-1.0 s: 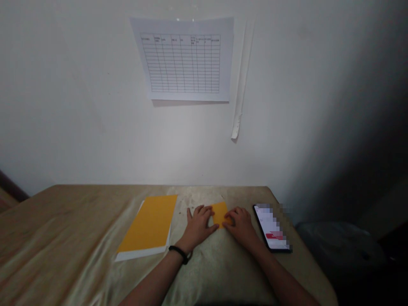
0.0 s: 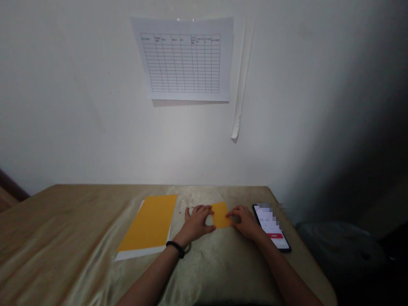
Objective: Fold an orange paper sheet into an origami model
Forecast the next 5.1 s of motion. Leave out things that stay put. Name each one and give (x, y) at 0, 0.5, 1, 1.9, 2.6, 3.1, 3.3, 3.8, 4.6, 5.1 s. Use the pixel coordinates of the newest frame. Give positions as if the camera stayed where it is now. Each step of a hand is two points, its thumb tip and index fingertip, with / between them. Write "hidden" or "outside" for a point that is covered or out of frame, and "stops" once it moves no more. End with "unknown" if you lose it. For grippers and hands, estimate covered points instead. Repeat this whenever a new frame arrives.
left hand: (214, 229)/(214, 215) (218, 227)/(214, 214) (217, 227)/(214, 214) (219, 226)/(214, 214) (213, 229)/(213, 215) (218, 230)/(214, 215) (218, 231)/(213, 215) (216, 224)/(213, 221) (207, 217)/(212, 201) (206, 217)/(210, 213)
right hand: (233, 224)/(226, 216) (225, 225)/(225, 216) (226, 225)/(225, 216) (223, 225)/(227, 217) (233, 225)/(228, 213) (234, 220)/(228, 215) (232, 217)/(229, 214) (231, 217)/(230, 214) (224, 225)/(220, 220) (224, 225)/(221, 220)

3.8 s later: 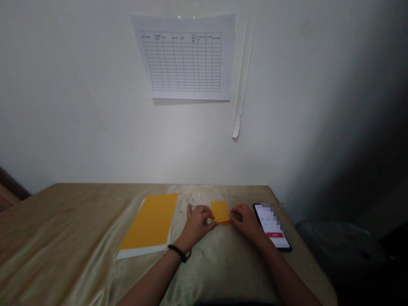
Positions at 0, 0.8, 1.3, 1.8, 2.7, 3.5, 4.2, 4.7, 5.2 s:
left hand: (217, 223)/(214, 220) (208, 216)/(213, 201) (207, 216)/(211, 213) (213, 222)/(211, 212) (215, 222)/(217, 222) (218, 231)/(219, 224) (221, 233)/(220, 218) (216, 229)/(217, 215) (216, 229)/(217, 216)
right hand: (232, 217)/(231, 214) (225, 225)/(221, 219) (225, 224)/(222, 220) (227, 223)/(222, 218) (235, 217)/(225, 214) (231, 223)/(228, 224) (229, 217)/(226, 216) (228, 220)/(223, 216) (225, 222)/(220, 218)

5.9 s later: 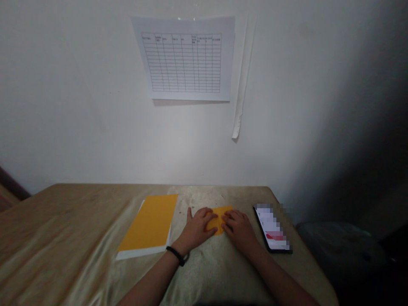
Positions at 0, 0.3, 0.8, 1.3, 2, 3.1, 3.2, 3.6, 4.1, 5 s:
right hand: (224, 224)/(221, 219) (224, 224)/(221, 219) (224, 224)/(221, 218) (224, 226)/(222, 223) (224, 231)/(221, 222) (225, 226)/(221, 219) (226, 224)/(221, 220) (225, 221)/(222, 220) (225, 231)/(221, 229) (226, 227)/(225, 229)

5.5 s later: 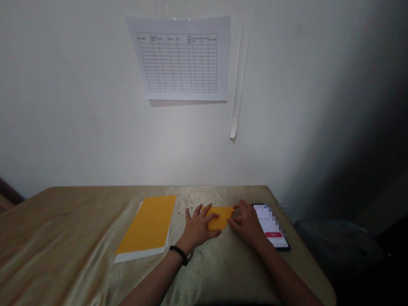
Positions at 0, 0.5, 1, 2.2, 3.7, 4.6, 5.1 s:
right hand: (230, 220)/(231, 225) (238, 213)/(237, 218) (238, 214)/(234, 213) (227, 234)/(222, 236) (231, 219)/(230, 220) (236, 211)/(234, 211) (224, 230)/(225, 232)

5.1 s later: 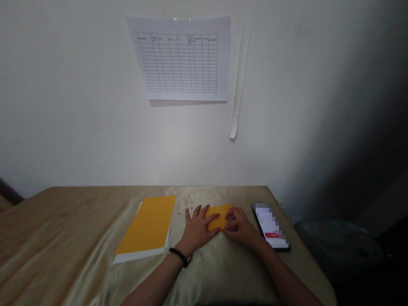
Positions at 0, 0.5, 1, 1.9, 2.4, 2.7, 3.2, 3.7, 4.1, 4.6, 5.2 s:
right hand: (224, 231)/(224, 233) (232, 215)/(230, 215) (234, 213)/(232, 209) (227, 224)/(226, 225) (224, 231)/(224, 231) (224, 231)/(223, 231) (229, 221)/(227, 221) (230, 219)/(228, 220) (234, 213)/(232, 211) (234, 213)/(231, 209) (226, 224)/(222, 216)

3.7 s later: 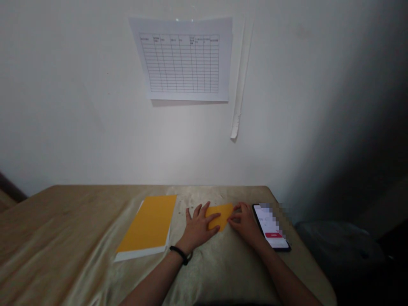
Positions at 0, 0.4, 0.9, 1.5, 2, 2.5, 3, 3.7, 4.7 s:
left hand: (219, 228)/(219, 215) (219, 228)/(219, 215) (219, 228)/(220, 215) (219, 231)/(217, 213) (215, 234)/(216, 224) (216, 230)/(216, 226) (211, 227)/(211, 222) (213, 220)/(214, 222) (214, 223)/(216, 221)
right hand: (230, 219)/(228, 220) (235, 212)/(232, 211) (234, 213)/(231, 209) (226, 224)/(222, 216) (227, 225)/(221, 215) (219, 232)/(220, 216) (222, 230)/(221, 216) stops

